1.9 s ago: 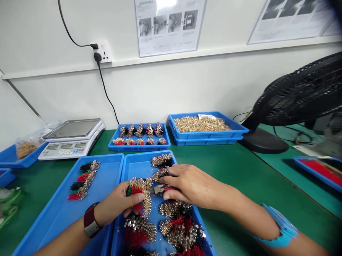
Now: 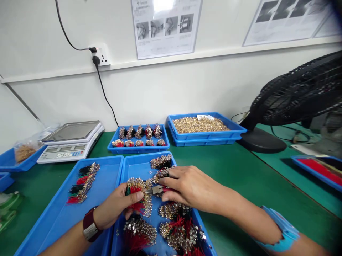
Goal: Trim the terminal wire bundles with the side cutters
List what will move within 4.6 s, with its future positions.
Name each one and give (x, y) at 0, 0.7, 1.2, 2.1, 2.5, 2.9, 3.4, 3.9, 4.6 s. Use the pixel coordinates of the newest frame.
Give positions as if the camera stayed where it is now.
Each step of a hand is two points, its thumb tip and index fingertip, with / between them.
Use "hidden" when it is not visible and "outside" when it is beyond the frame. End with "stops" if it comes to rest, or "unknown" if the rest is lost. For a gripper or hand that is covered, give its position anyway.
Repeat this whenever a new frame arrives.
right hand: (162, 200)/(167, 189) (160, 195)/(164, 182) (161, 203)/(169, 193) (162, 201)/(166, 188) (163, 196)/(168, 185) (161, 197)/(165, 185) (162, 206)/(168, 195) (162, 197)/(168, 187) (161, 198)/(166, 187)

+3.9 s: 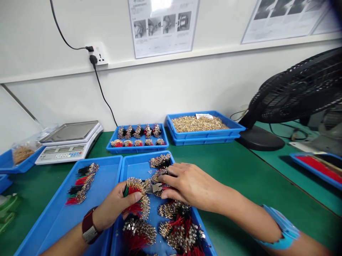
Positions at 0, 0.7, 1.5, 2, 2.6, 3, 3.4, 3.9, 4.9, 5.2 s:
left hand: (143, 192)/(141, 194) (144, 193)/(141, 196) (145, 192)/(142, 197) (147, 198)/(141, 204) (147, 194)/(144, 197) (146, 196)/(144, 198) (144, 187)/(141, 197) (144, 190)/(142, 193) (145, 192)/(142, 197) (145, 194)/(143, 196)

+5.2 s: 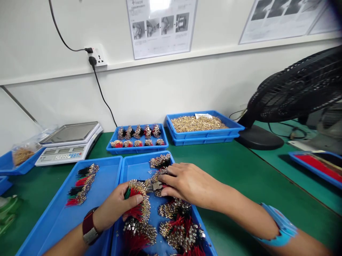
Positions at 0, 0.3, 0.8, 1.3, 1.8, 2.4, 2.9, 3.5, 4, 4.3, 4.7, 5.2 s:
red-handled side cutters: (158, 186) (159, 189) (159, 190) (158, 194) (158, 192) (158, 186) (158, 192) (158, 190) (159, 189) (158, 186) (158, 189) (159, 190)
red and green terminal wire bundle: (138, 200) (139, 200) (137, 203) (135, 207) (137, 204) (137, 203) (137, 201) (136, 205) (138, 201) (137, 202) (138, 204) (136, 207)
left hand: (145, 194)/(143, 196) (145, 192)/(143, 198) (144, 197)/(142, 201) (144, 201)/(142, 205) (143, 197)/(141, 201) (145, 198)/(144, 197) (144, 192)/(142, 198) (143, 198)/(144, 199) (144, 192)/(143, 197) (145, 193)/(143, 195) (145, 195)/(145, 198) (143, 198)/(143, 201)
right hand: (160, 194)/(167, 186) (161, 198)/(168, 189) (162, 200)/(164, 188) (161, 204)/(162, 190) (161, 203)/(166, 192) (160, 195)/(163, 184) (161, 201)/(165, 191) (161, 200)/(163, 188) (161, 199)/(165, 189) (160, 196)/(164, 184) (160, 199)/(166, 189) (162, 201)/(165, 188)

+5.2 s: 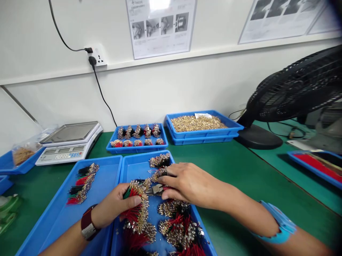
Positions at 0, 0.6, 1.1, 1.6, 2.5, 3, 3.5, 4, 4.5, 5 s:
left hand: (143, 197)/(143, 199) (144, 196)/(141, 204) (146, 192)/(145, 195) (146, 189)/(144, 198) (145, 191)/(144, 195) (144, 188)/(144, 193) (143, 196)/(144, 196) (143, 190)/(142, 197) (146, 193)/(143, 199) (147, 195)/(141, 204)
right hand: (161, 199)/(164, 187) (162, 205)/(168, 193) (160, 194)/(165, 184) (159, 195)/(166, 186) (159, 192)/(166, 183) (161, 200)/(167, 190) (161, 197)/(166, 186) stops

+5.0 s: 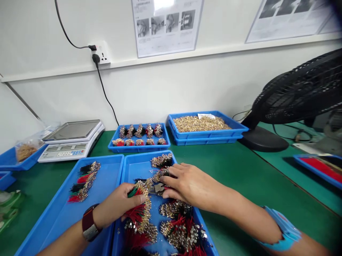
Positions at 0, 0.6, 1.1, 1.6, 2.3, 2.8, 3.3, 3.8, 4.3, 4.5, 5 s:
red-handled side cutters: (160, 188) (160, 188) (161, 185) (160, 189) (161, 191) (161, 199) (160, 193) (160, 189) (160, 194) (161, 191) (159, 198)
red and green terminal wire bundle: (138, 205) (140, 198) (138, 201) (138, 202) (136, 210) (136, 215) (137, 203) (137, 204) (138, 204) (137, 206) (135, 215)
left hand: (149, 195)/(143, 204) (148, 187)/(145, 198) (147, 190)/(143, 197) (146, 190)/(144, 198) (147, 200)/(144, 205) (147, 206)/(144, 211) (147, 191)/(143, 198) (145, 191)/(144, 195) (148, 193)/(146, 197) (146, 195)/(147, 198) (144, 205)/(145, 207)
right hand: (161, 197)/(169, 187) (162, 197)/(170, 189) (162, 194)/(170, 186) (162, 197)/(168, 188) (163, 201)/(166, 188) (164, 209)/(168, 197) (163, 203)/(169, 193) (162, 199)/(166, 187) (162, 204)/(170, 195) (163, 203)/(169, 193) (162, 211)/(163, 194)

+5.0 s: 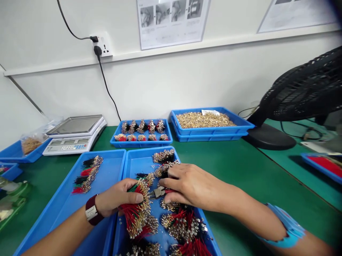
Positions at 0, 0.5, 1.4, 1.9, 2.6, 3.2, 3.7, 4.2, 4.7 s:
red-handled side cutters: (160, 192) (160, 191) (162, 184) (161, 185) (161, 182) (163, 183) (162, 187) (163, 183) (162, 182)
red and green terminal wire bundle: (136, 207) (138, 203) (140, 201) (141, 197) (142, 200) (140, 199) (139, 203) (140, 199) (141, 200)
left hand: (146, 198)/(146, 200) (146, 194)/(148, 195) (148, 195)/(153, 189) (149, 188)/(147, 194) (150, 192)/(153, 189) (148, 190)/(152, 188) (148, 194)/(149, 198) (148, 190)/(151, 188) (148, 192)/(151, 192)
right hand: (163, 204)/(164, 189) (164, 202)/(170, 192) (164, 194)/(168, 183) (165, 196)/(171, 187) (163, 191)/(168, 181) (164, 192)/(169, 184) (165, 197)/(166, 184) (165, 191)/(171, 183) (163, 192)/(168, 182)

